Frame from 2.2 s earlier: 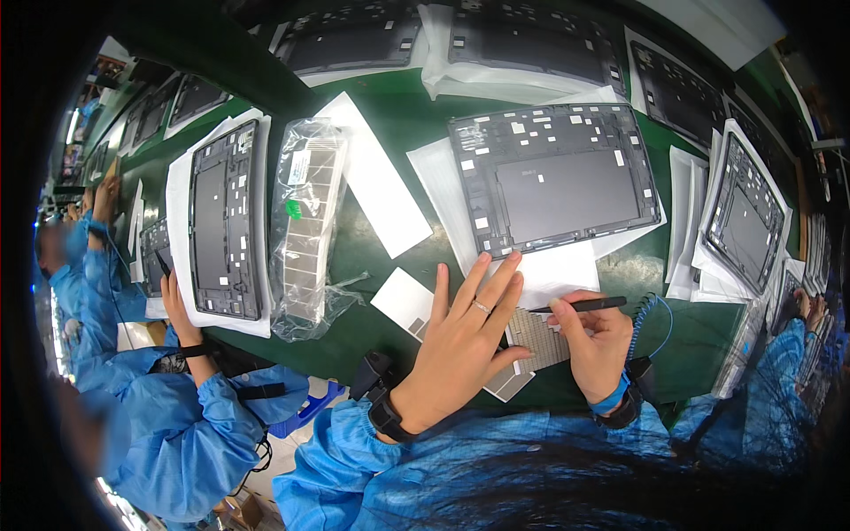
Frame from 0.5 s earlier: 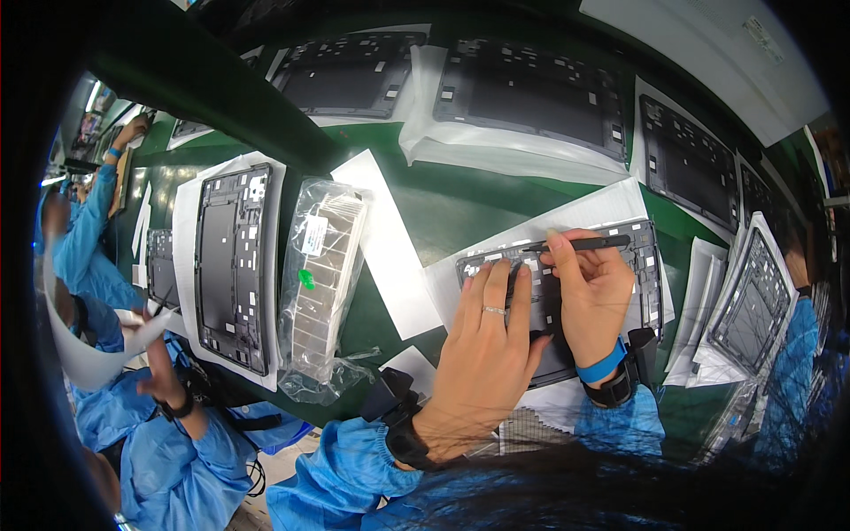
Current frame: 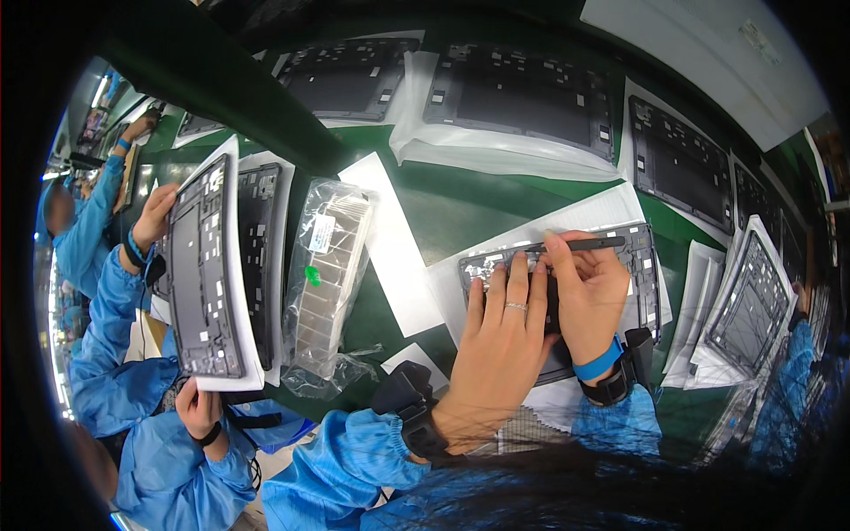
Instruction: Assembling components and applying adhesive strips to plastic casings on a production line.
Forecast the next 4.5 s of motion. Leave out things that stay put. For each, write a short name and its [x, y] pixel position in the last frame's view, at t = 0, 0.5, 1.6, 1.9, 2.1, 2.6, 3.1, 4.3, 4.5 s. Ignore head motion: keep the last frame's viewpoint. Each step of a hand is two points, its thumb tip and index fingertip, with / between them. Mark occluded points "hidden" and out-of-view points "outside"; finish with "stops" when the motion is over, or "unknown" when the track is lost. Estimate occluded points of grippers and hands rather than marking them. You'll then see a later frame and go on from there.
black tweezers: [579, 244] [490, 336] [670, 271] [673, 273] [669, 276] [669, 277] [668, 275] [569, 190] [600, 146]
dark tablet casing on white liner: [558, 303] [559, 300] [559, 300] [551, 291] [550, 286] [552, 282] [550, 283] [568, 276] [585, 233]
dark tablet casing on white liner: [680, 159] [680, 159] [680, 159] [680, 159] [680, 159] [680, 159] [680, 159] [680, 159] [636, 85]
left hand: [549, 336]/[535, 265] [458, 408]/[413, 343] [541, 401]/[523, 323] [625, 341]/[629, 274] [619, 339]/[624, 272] [616, 339]/[622, 273] [616, 336]/[628, 273] [559, 347]/[578, 306] [548, 302]/[583, 271]
right hand: [551, 237]/[555, 238] [473, 360]/[474, 339] [651, 265]/[648, 262] [658, 263]/[658, 263] [652, 265]/[654, 266] [653, 265]/[655, 264] [653, 266]/[656, 264] [583, 161]/[585, 153] [616, 119]/[616, 106]

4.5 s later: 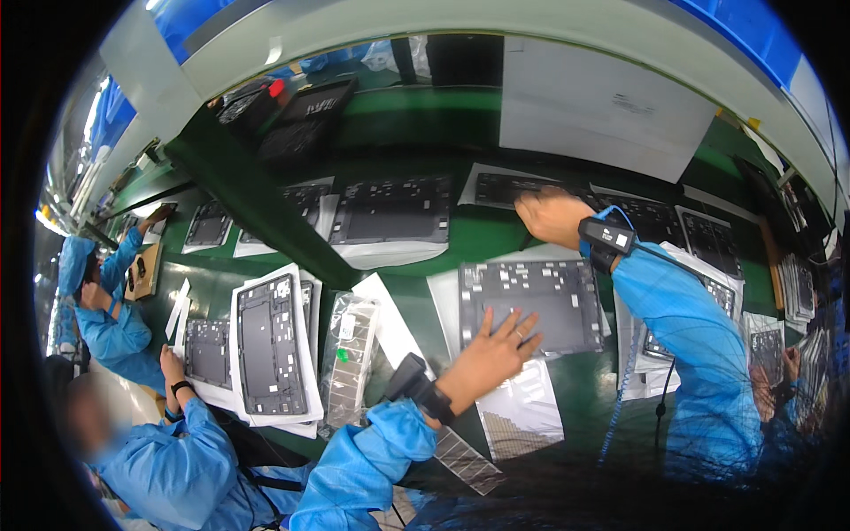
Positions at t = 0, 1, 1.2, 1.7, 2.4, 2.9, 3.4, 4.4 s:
black tweezers: [526, 240] [538, 412] [572, 418] [567, 415] [556, 418] [560, 417] [530, 300] [526, 300]
dark tablet casing on white liner: [530, 307] [500, 229] stops
dark tablet casing on white liner: [531, 192] [531, 315] [522, 340] stops
left hand: [515, 364]/[536, 335] [482, 326]/[481, 307] [483, 353]/[471, 328] [509, 456]/[513, 400] unknown
right hand: [534, 217]/[531, 207] [545, 390]/[528, 362] [552, 421]/[542, 401] [547, 417]/[544, 417] [540, 424]/[541, 411] [547, 416]/[547, 411] [509, 299]/[511, 298] [508, 300]/[511, 300]

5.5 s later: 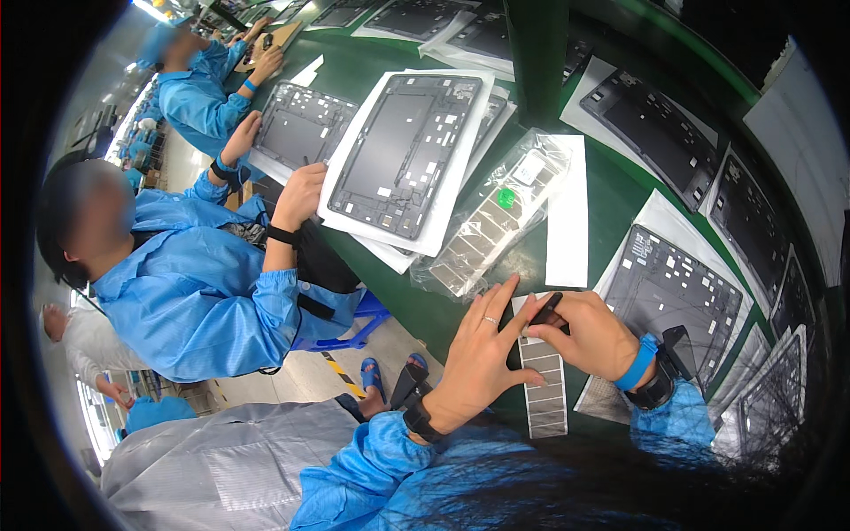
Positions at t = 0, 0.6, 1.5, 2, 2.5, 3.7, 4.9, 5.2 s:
black tweezers: [545, 312] [704, 332] [726, 344] [724, 344] [726, 340] hidden hidden [653, 358]
dark tablet casing on white liner: [668, 308] [668, 308] [657, 296] [658, 297] [657, 294] [660, 296] [691, 194] [697, 158]
dark tablet casing on white liner: [748, 223] [748, 223] [748, 223] [748, 223] [748, 223] [700, 171] [708, 145] [681, 267]
left hand: [534, 377]/[538, 295] [590, 383]/[604, 312] [673, 365]/[704, 318] [677, 364]/[706, 318] [684, 350]/[707, 320] [625, 354]/[653, 347] [669, 136]/[668, 132] [637, 268]/[639, 242]
right hand: [535, 330]/[536, 318] [686, 326]/[686, 320] [720, 329]/[723, 329] [718, 331]/[721, 330] [719, 328]/[724, 328] [689, 214]/[692, 208] [719, 211]/[717, 189] [674, 352]/[679, 322]

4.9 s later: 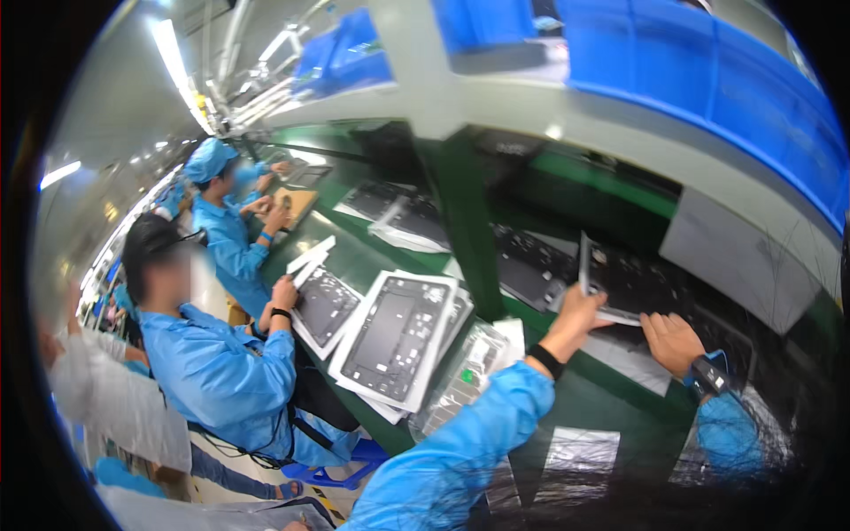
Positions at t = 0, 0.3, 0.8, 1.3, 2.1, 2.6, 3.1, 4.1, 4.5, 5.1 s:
black tweezers: hidden [598, 467] [634, 492] [600, 491] [598, 492] [639, 450] [648, 384] [642, 383] [653, 399] [516, 436]
dark tablet casing on white liner: [611, 338] [611, 310] stops
dark tablet casing on white liner: [637, 285] [617, 394] [615, 418] stops
left hand: [598, 294]/[599, 290] [570, 406]/[574, 386] [532, 491]/[558, 460] [538, 512]/[562, 473] [537, 513]/[563, 473] [560, 498]/[578, 461] [601, 435]/[604, 386] [600, 422]/[611, 386] [589, 429]/[594, 387] [500, 494]/[505, 436]
right hand: [649, 338]/[645, 321] [618, 459]/[616, 436] [609, 496]/[610, 484] [587, 489]/[594, 485] [584, 486]/[589, 487] [630, 441]/[632, 443] [633, 372]/[635, 378] [628, 373]/[631, 378] [642, 397]/[648, 392] [506, 451]/[517, 440]

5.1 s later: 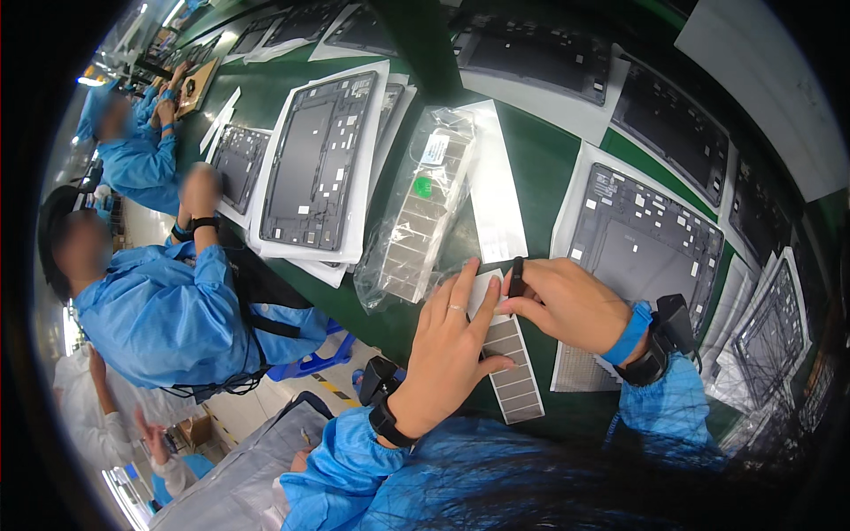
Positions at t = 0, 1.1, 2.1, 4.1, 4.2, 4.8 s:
black tweezers: [515, 279] [728, 297] [726, 296] [600, 133] [600, 132] [613, 93]
dark tablet casing on white liner: [644, 252] [630, 252] [628, 252] [615, 254] [631, 253] [590, 162]
dark tablet casing on white liner: [668, 130] [668, 130] [668, 130] [599, 80] [595, 77] [601, 41]
left hand: [503, 363]/[498, 279] [668, 341]/[690, 279] [683, 306]/[703, 273] [579, 311]/[600, 268] [637, 339]/[662, 300] [590, 213]/[608, 199]
right hand: [504, 304]/[518, 284] [723, 280]/[721, 284] [718, 277]/[717, 282] [607, 137]/[615, 128] [608, 136]/[612, 127] [621, 91]/[623, 81]

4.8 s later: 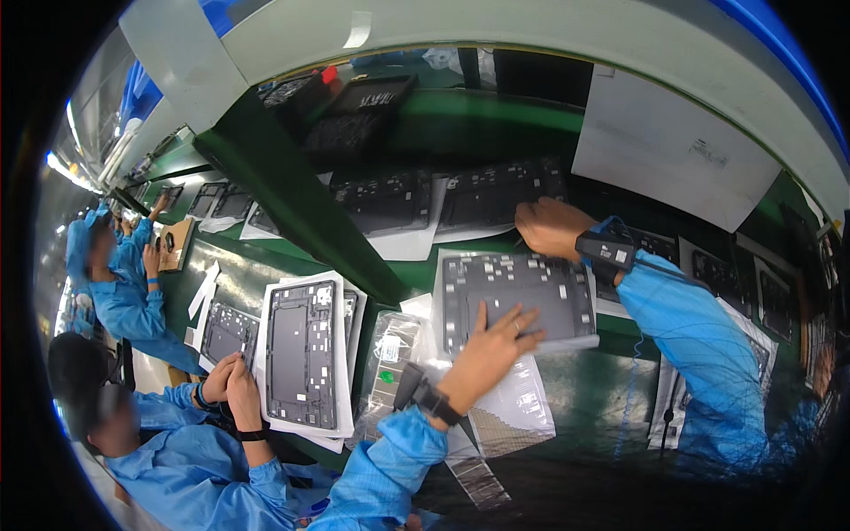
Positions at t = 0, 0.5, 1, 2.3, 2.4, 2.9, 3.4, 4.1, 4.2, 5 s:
dark tablet casing on white liner: [518, 303] [483, 247] hidden [455, 218] stops
dark tablet casing on white liner: [502, 196] [501, 201] [540, 232] [722, 374] [724, 375] [747, 383] stops
dark tablet casing on white liner: [640, 259] [640, 259] [640, 259] [640, 259] [640, 259] [615, 267] [593, 249] [630, 312] [623, 340] [603, 374]
left hand: [522, 354]/[535, 336] [497, 269]/[505, 247] [509, 264]/[502, 261] [595, 455]/[594, 415] [610, 396]/[615, 368] [577, 306]/[587, 297] [563, 293]/[574, 275] [612, 404]/[627, 376] [582, 480]/[588, 446] [538, 433]/[507, 387]
right hand: [528, 237]/[528, 227] [549, 235]/[550, 224] [581, 311]/[579, 287] [752, 399]/[753, 400] [754, 397]/[760, 403] [686, 414]/[683, 405] [623, 269]/[621, 292] [691, 349]/[694, 334] [690, 376]/[697, 357] [675, 385]/[662, 392]

